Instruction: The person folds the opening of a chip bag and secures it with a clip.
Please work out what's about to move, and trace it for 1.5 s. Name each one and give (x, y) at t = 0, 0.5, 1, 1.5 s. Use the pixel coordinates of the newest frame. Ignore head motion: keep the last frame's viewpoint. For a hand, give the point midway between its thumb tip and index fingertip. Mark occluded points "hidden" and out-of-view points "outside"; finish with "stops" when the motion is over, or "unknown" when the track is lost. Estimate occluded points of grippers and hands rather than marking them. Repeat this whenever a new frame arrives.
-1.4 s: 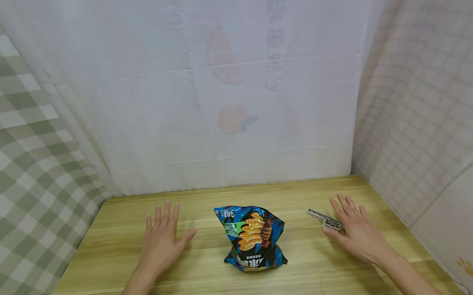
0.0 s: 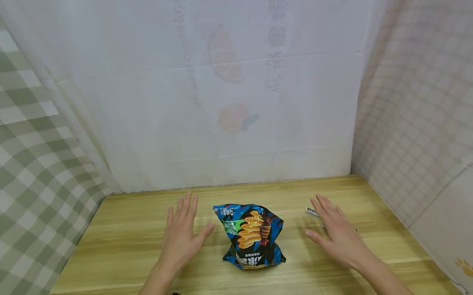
left hand: (209, 211) (218, 207) (231, 207) (242, 207)
right hand: (314, 216) (303, 217) (294, 218) (285, 220)

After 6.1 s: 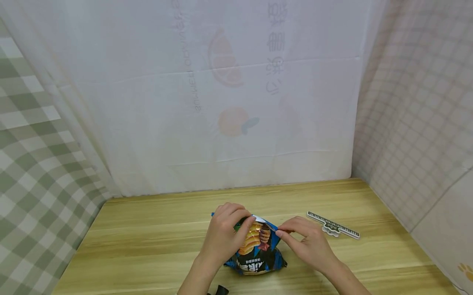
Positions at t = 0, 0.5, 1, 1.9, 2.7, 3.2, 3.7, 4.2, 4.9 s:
right hand: (281, 235) (281, 235) (280, 235) (282, 233) (283, 234) (295, 229) (311, 224) (324, 226) (331, 234)

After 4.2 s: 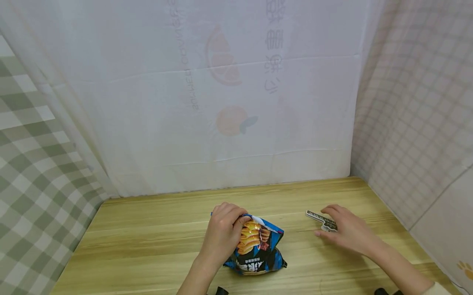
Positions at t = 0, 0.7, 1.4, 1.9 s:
right hand: (323, 225) (330, 233) (335, 233) (337, 225)

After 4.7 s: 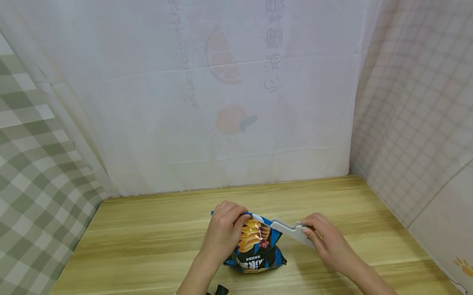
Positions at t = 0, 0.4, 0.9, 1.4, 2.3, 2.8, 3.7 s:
long white piano-pattern clip: (296, 234) (292, 232) (288, 231) (285, 228) (278, 225) (274, 222) (270, 220)
right hand: (305, 230) (302, 229) (298, 227) (294, 226) (288, 223) (284, 221) (280, 218)

